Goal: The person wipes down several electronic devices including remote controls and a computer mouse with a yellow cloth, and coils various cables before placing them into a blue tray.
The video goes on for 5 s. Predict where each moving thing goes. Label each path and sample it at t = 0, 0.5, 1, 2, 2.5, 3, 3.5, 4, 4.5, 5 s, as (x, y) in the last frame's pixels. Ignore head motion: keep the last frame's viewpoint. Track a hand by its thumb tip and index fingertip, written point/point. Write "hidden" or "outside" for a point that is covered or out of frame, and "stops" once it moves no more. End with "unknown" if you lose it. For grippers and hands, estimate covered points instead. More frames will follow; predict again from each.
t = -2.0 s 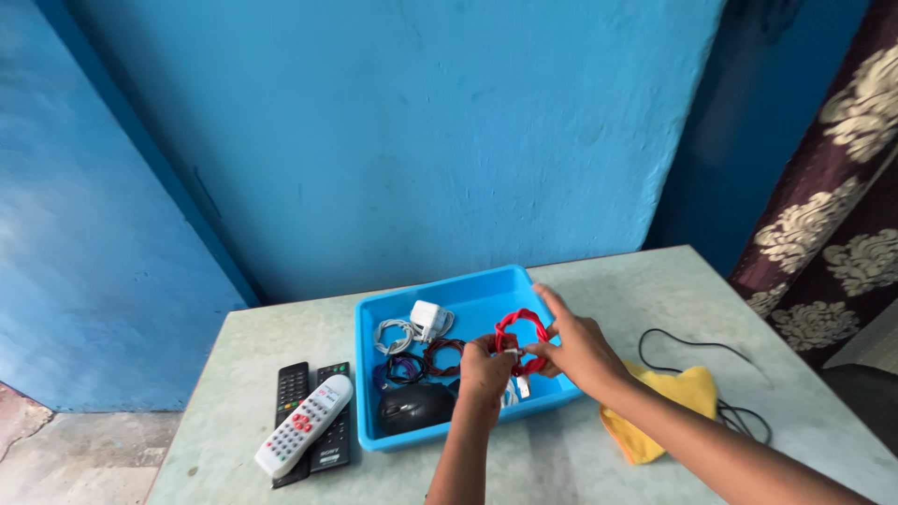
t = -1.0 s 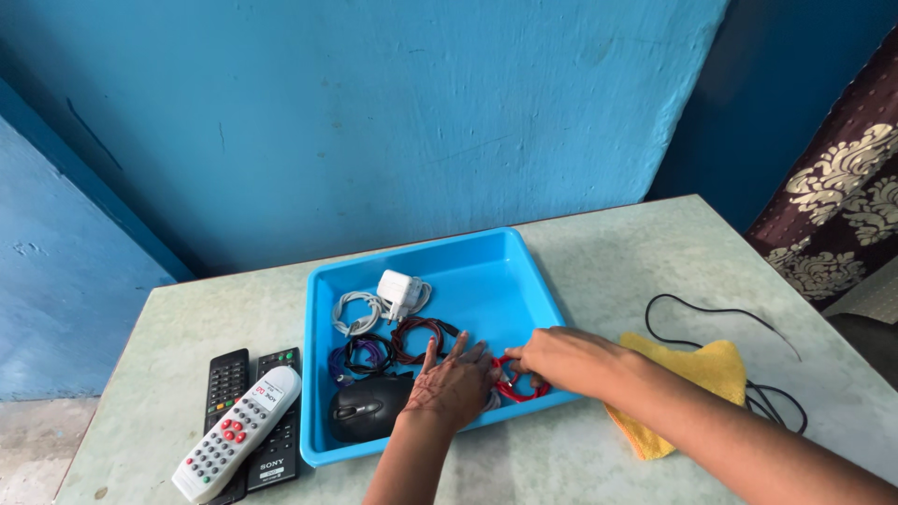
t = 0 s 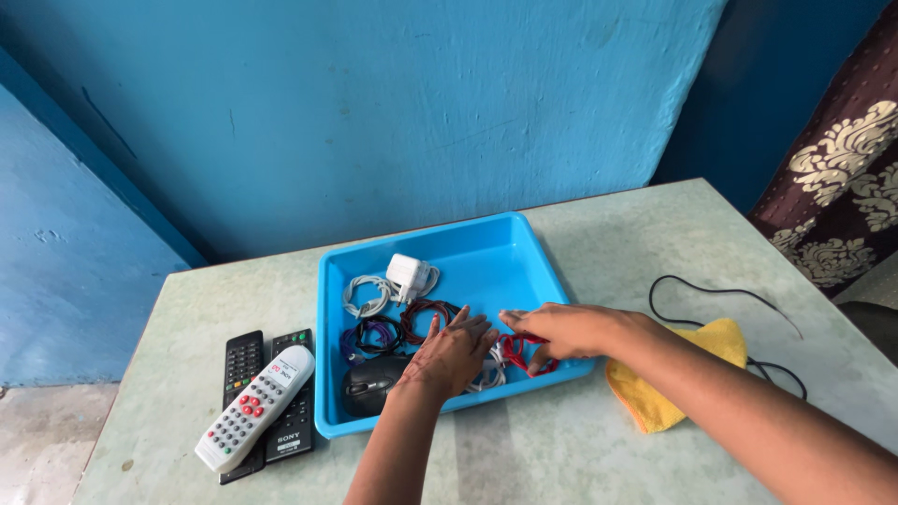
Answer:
coiled white cable: (490, 369) (490, 375) (485, 365) (479, 352) (481, 364) (486, 363) (483, 370) (480, 378) stops
yellow cloth: (679, 368) (679, 368) (679, 368) (679, 368) (679, 368) (679, 368) (679, 368) (712, 376) (646, 414) (658, 438)
long black cable: (755, 365) (755, 365) (755, 365) (755, 365) (755, 365) (755, 365) (755, 365) (755, 365) (760, 331) (887, 387)
left hand: (491, 339)/(488, 323) (493, 358)/(497, 357) (470, 340)/(478, 331) (461, 334)/(462, 324) (456, 362)/(453, 350) (470, 361)/(470, 360) (492, 341)/(500, 337) (664, 371)/(651, 339) (627, 401)/(603, 354) (649, 197)/(620, 199)
right hand: (539, 372)/(506, 313) (527, 363)/(503, 354) (520, 343)/(497, 336) (525, 373)/(508, 355) (518, 352)/(510, 353) (542, 346)/(514, 353) (569, 338)/(548, 318) (730, 360)/(717, 325) (704, 295)/(702, 285) (654, 177)/(639, 161)

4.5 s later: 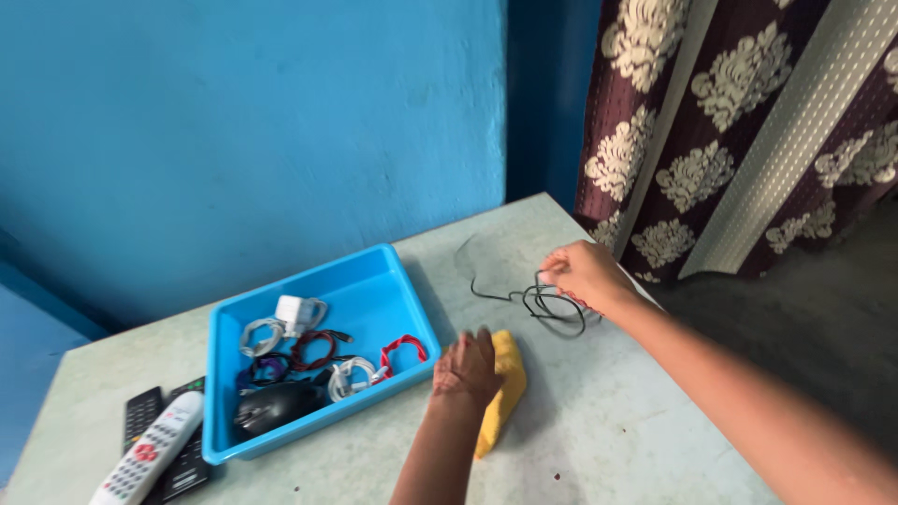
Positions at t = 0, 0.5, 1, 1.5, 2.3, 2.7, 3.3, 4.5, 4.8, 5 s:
yellow cloth: (502, 386) (480, 400) (480, 400) (480, 400) (480, 400) (480, 400) (480, 400) (485, 250) outside hidden
long black cable: (550, 303) (425, 306) (262, 338) (271, 324) (295, 292) (330, 229) (416, 218) (261, 66) (338, 300) (323, 445)
left hand: (501, 379)/(481, 342) (414, 218)/(407, 221) (267, 333)/(231, 369) (198, 384)/(181, 382) (279, 210)/(291, 212) (313, 259)/(307, 272) (211, 340)/(198, 371) (147, 181)/(188, 186) (185, 131)/(218, 145) (169, 121)/(213, 126)
right hand: (543, 279)/(544, 271) (409, 204)/(405, 192) (435, 265)/(453, 262) (511, 210)/(543, 222) (320, 259)/(308, 187) (436, 197)/(415, 193) (534, 173)/(535, 180) (500, 265)/(512, 216) (391, 122)/outside (281, 227)/(264, 44)

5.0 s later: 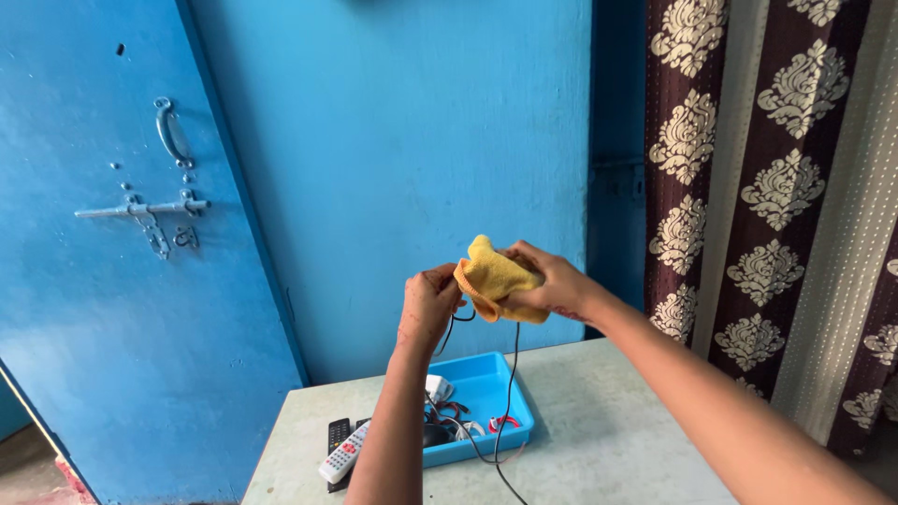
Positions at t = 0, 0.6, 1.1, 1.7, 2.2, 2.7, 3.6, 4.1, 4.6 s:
yellow cloth: (497, 282) (561, 264) (568, 283) (490, 323) (536, 294) (592, 285) (463, 287) (510, 281) (467, 310)
long black cable: (516, 344) (490, 278) (495, 278) (470, 373) (471, 268) (502, 287) (492, 366) (527, 346) (504, 370)
left hand: (465, 271)/(470, 273) (430, 325)/(433, 313) (402, 321)/(397, 278) (466, 301)/(459, 245) (404, 279)/(398, 292) (403, 324)/(399, 331) (442, 290)/(446, 283) (442, 303)/(448, 301) (452, 277)/(448, 270)
right hand: (500, 302)/(497, 255) (566, 267)/(574, 242) (571, 286)/(594, 252) (502, 326)/(481, 284) (555, 292)/(528, 277) (612, 282)/(601, 260) (477, 280)/(464, 239) (523, 277)/(505, 244) (478, 304)/(473, 271)

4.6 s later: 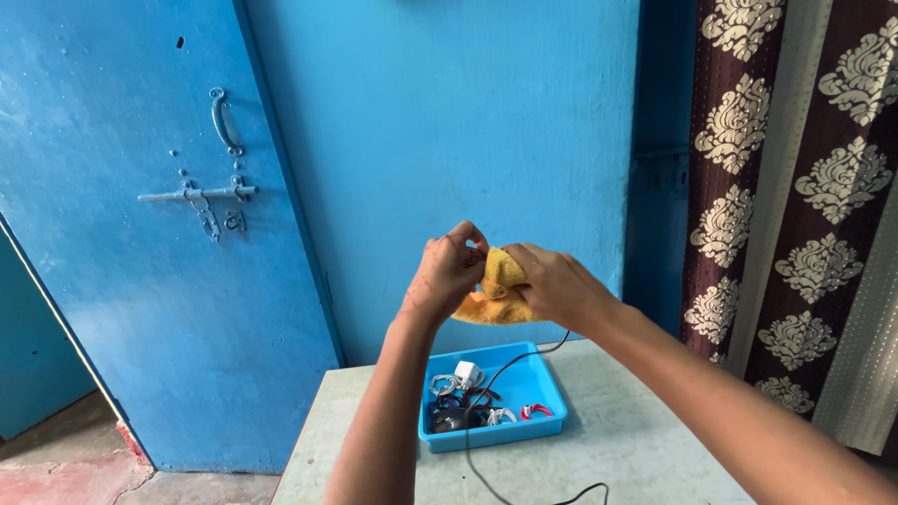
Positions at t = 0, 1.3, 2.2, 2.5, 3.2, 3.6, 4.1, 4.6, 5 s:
yellow cloth: (500, 290) (597, 279) (562, 265) (568, 262) (562, 266) (558, 260) (555, 258) stops
long black cable: (533, 352) (533, 264) (516, 269) (515, 250) (512, 262) (514, 245) (512, 259) (513, 251) (605, 357)
left hand: (483, 260)/(480, 254) (437, 281)/(445, 272) (492, 275)/(502, 259) (473, 271)/(484, 264) (478, 274)/(491, 267) (488, 263)/(495, 263) (491, 268)/(498, 264) (492, 260)/(503, 260) (493, 259)/(507, 253)
right hand: (509, 287)/(505, 255) (600, 270)/(594, 250) (562, 263)/(553, 240) (573, 255)/(563, 239) (563, 263)/(552, 241) (560, 254)/(551, 236) (560, 257)/(546, 240) (561, 246)/(545, 231) (552, 249)/(533, 234)

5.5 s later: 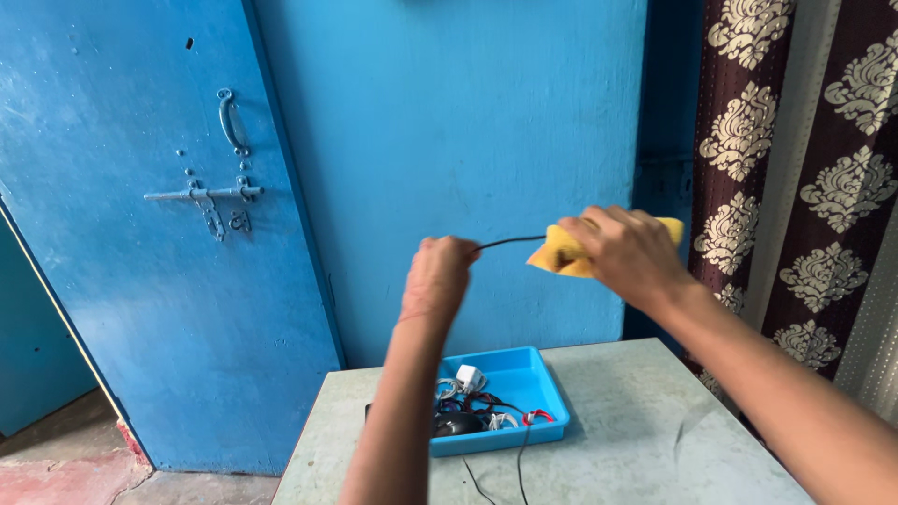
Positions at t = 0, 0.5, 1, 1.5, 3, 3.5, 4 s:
yellow cloth: (578, 248) (593, 258) (574, 253) (566, 249) (604, 328) (623, 428) (613, 454)
long black cable: (514, 240) (529, 250) (520, 244) (522, 243) (461, 289) (457, 307) (477, 324)
left hand: (474, 252)/(482, 251) (482, 263)/(491, 267) (494, 264)/(503, 257) (498, 257)/(509, 256) (441, 292)/(445, 296) (440, 314)/(440, 317) (466, 272)/(461, 278)
right hand: (578, 241)/(565, 227) (595, 244)/(580, 226) (576, 245)/(561, 229) (574, 245)/(558, 227) (615, 330)/(604, 311) (626, 426)/(614, 397) (536, 252)/(528, 269)

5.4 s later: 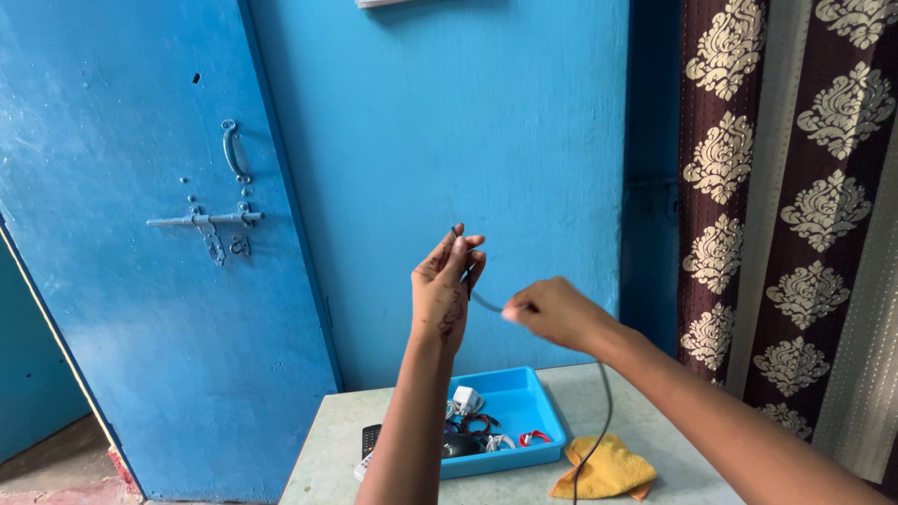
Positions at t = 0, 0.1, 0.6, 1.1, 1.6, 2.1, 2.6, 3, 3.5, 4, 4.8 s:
long black cable: (491, 306) (479, 320) (537, 274) (515, 251) (453, 282) (530, 251) (429, 246) (522, 292) (487, 246) (461, 295) (448, 256)
left hand: (459, 239)/(467, 228) (474, 245)/(478, 230) (524, 275)/(539, 281) (499, 214)/(516, 205) (457, 249)/(461, 262) (511, 244)/(539, 237) (447, 234)/(453, 248) (514, 283)/(521, 295) (481, 207)/(492, 214) (462, 276)/(462, 287) (440, 229)/(450, 235)
right hand: (510, 316)/(513, 316) (490, 330)/(486, 328) (548, 267)/(549, 258) (518, 252)/(503, 259) (483, 314)/(477, 317) (550, 228)/(552, 233) (459, 314)/(473, 331) (565, 266)/(565, 264) (502, 283)/(492, 279) (524, 273)/(523, 271) (470, 313)/(463, 312)

